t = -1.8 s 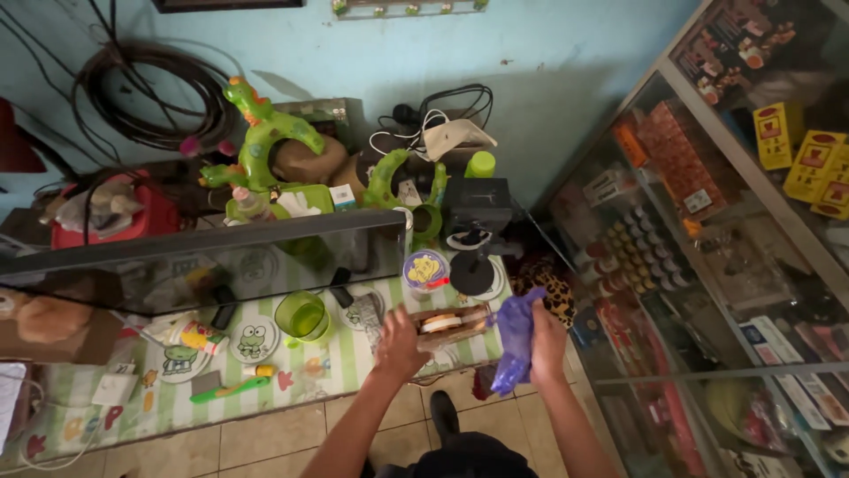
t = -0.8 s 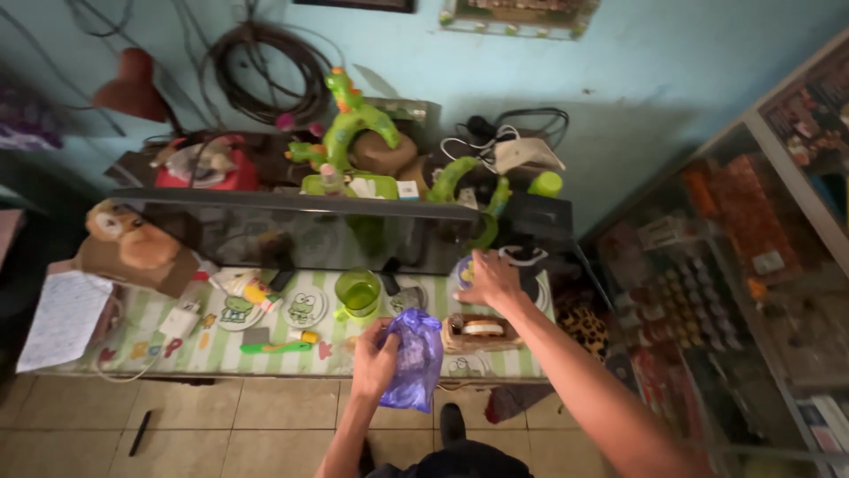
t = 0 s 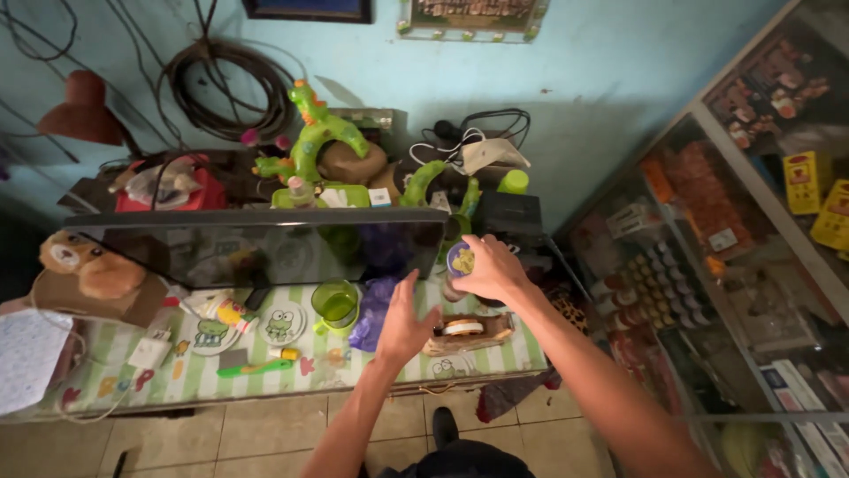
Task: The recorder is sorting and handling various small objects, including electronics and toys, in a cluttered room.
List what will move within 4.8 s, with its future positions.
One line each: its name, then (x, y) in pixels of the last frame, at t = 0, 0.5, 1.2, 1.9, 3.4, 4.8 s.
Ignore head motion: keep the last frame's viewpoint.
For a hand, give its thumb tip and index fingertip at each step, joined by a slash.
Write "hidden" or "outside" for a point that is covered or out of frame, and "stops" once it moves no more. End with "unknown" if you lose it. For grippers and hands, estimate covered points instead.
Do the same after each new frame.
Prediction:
drink cup with purple lid and red straw: (460, 263) (479, 256) (540, 293) (724, 411) outside outside
left hand: (438, 308)/(414, 270) (499, 292)/(464, 232) (558, 322)/(530, 265) (737, 456)/(732, 381) outside outside
right hand: (456, 282)/(468, 238) (472, 280)/(492, 220) (581, 282)/(582, 260) outside/(754, 424) outside outside

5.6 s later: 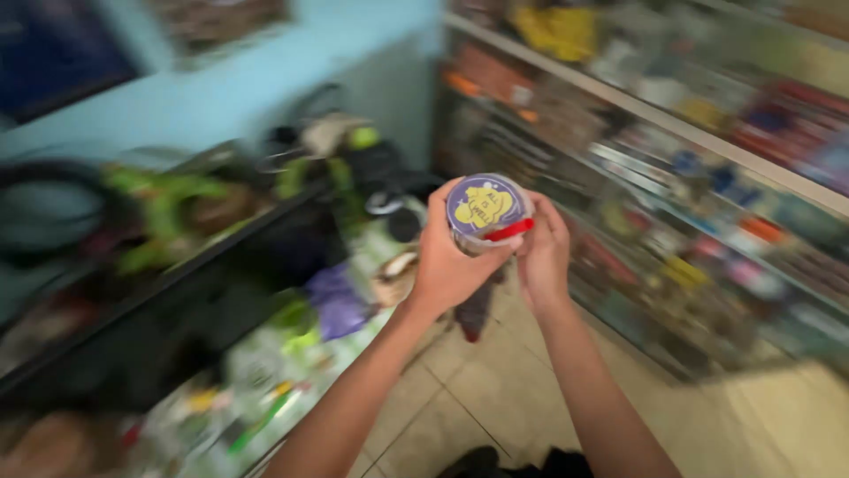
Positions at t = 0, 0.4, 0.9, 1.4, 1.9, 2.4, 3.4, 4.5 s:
drink cup with purple lid and red straw: (487, 212) (75, 334) outside outside hidden hidden hidden hidden
left hand: (518, 241)/(469, 181) (145, 339)/(49, 298) outside outside unknown
right hand: (535, 207)/(517, 197) (217, 278)/(201, 274) outside outside outside outside unknown

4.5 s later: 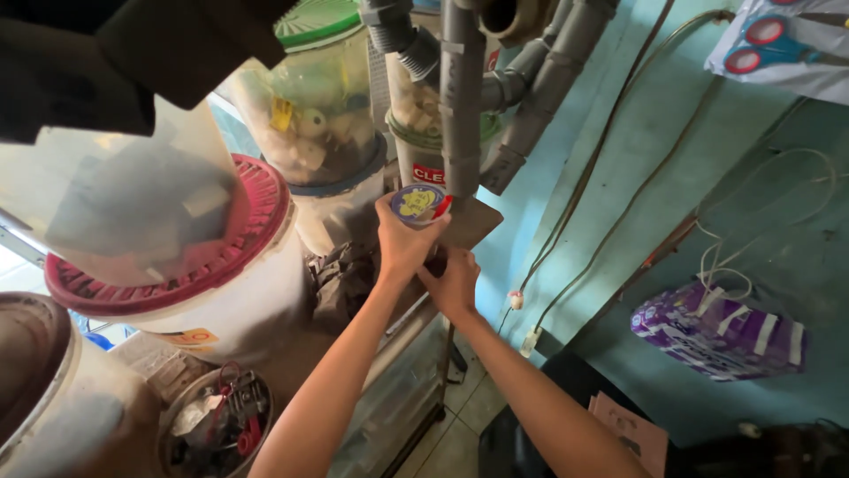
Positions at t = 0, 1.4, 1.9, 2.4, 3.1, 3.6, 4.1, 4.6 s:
drink cup with purple lid and red straw: (419, 206) (445, 233) hidden hidden hidden hidden hidden hidden
left hand: (447, 215)/(401, 195) (570, 366)/(501, 309) outside outside outside outside outside outside
right hand: (414, 267)/(433, 254) (583, 355)/(616, 343) outside outside outside outside outside outside

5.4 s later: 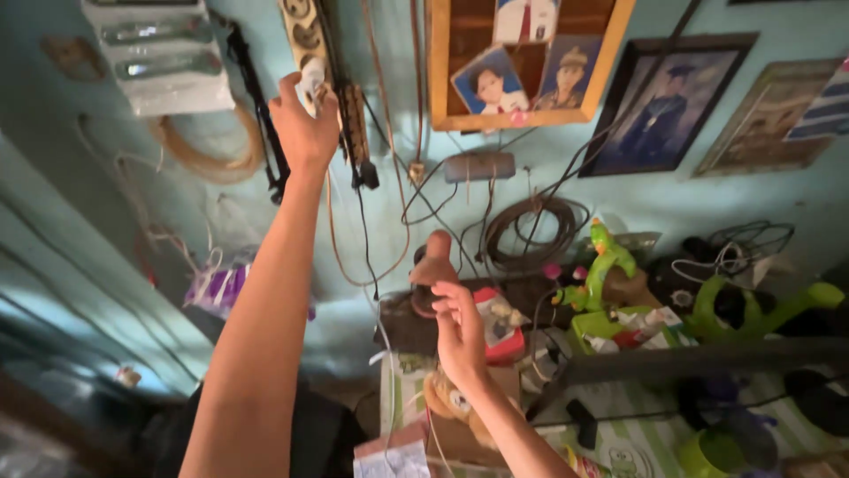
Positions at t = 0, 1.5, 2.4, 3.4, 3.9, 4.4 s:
white charger with cable: (313, 82) (365, 336) (319, 314) (389, 356) (403, 377) (457, 403)
left hand: (326, 93)/(295, 70) (356, 347)/(365, 339) (318, 321)/(330, 327) (398, 360)/(387, 352) (407, 384)/(410, 375) (456, 412)/(460, 397)
right hand: (439, 306)/(437, 289) (384, 318)/(366, 332) (404, 453)/(406, 464) (439, 422)/(426, 405) (443, 426)/(437, 440) (472, 398)/(463, 386)

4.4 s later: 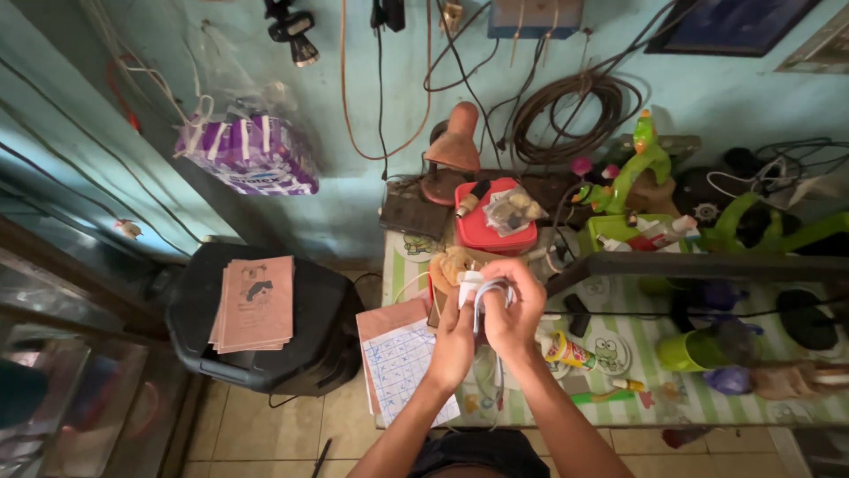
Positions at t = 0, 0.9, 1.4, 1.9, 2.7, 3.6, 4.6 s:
white charger with cable: (472, 289) (372, 241) (446, 281) (453, 301) (512, 302) (558, 354) (617, 360)
left hand: (469, 297)/(472, 283) (373, 242)/(380, 240) (446, 288)/(442, 269) (466, 311)/(456, 299) (482, 329)/(494, 291) (472, 315)/(476, 302) (594, 377)/(597, 370)
right hand: (491, 288)/(484, 276) (456, 337)/(454, 340) (476, 296)/(469, 299) (476, 299)/(479, 286) (513, 293)/(494, 287) (535, 354)/(531, 345) (594, 341)/(592, 356)

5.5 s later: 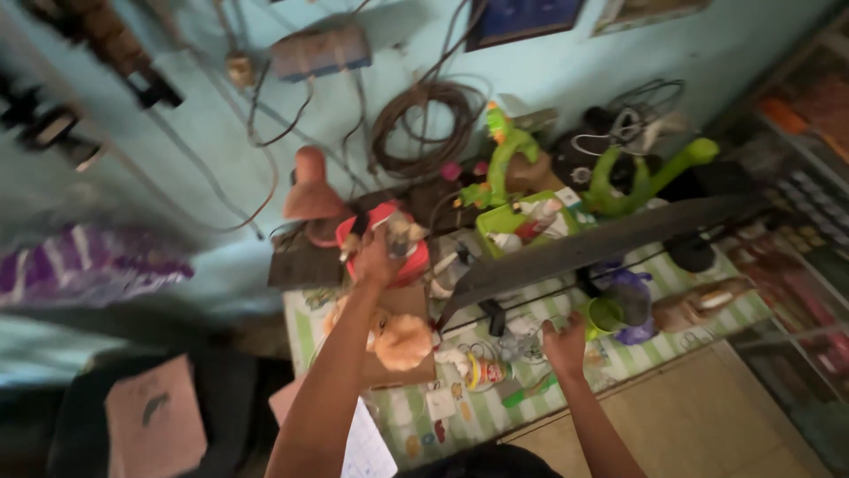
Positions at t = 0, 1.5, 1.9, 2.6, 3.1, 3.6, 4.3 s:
small clear bag of pale lumps: (399, 235) (344, 353) (355, 348) (228, 477) outside outside outside
left hand: (405, 256)/(385, 221) (324, 376)/(286, 337) (356, 368)/(331, 337) outside/(204, 474) outside outside outside
right hand: (545, 321)/(576, 313) (373, 344)/(350, 318) (398, 339)/(354, 323) (277, 452)/(241, 404) outside outside outside

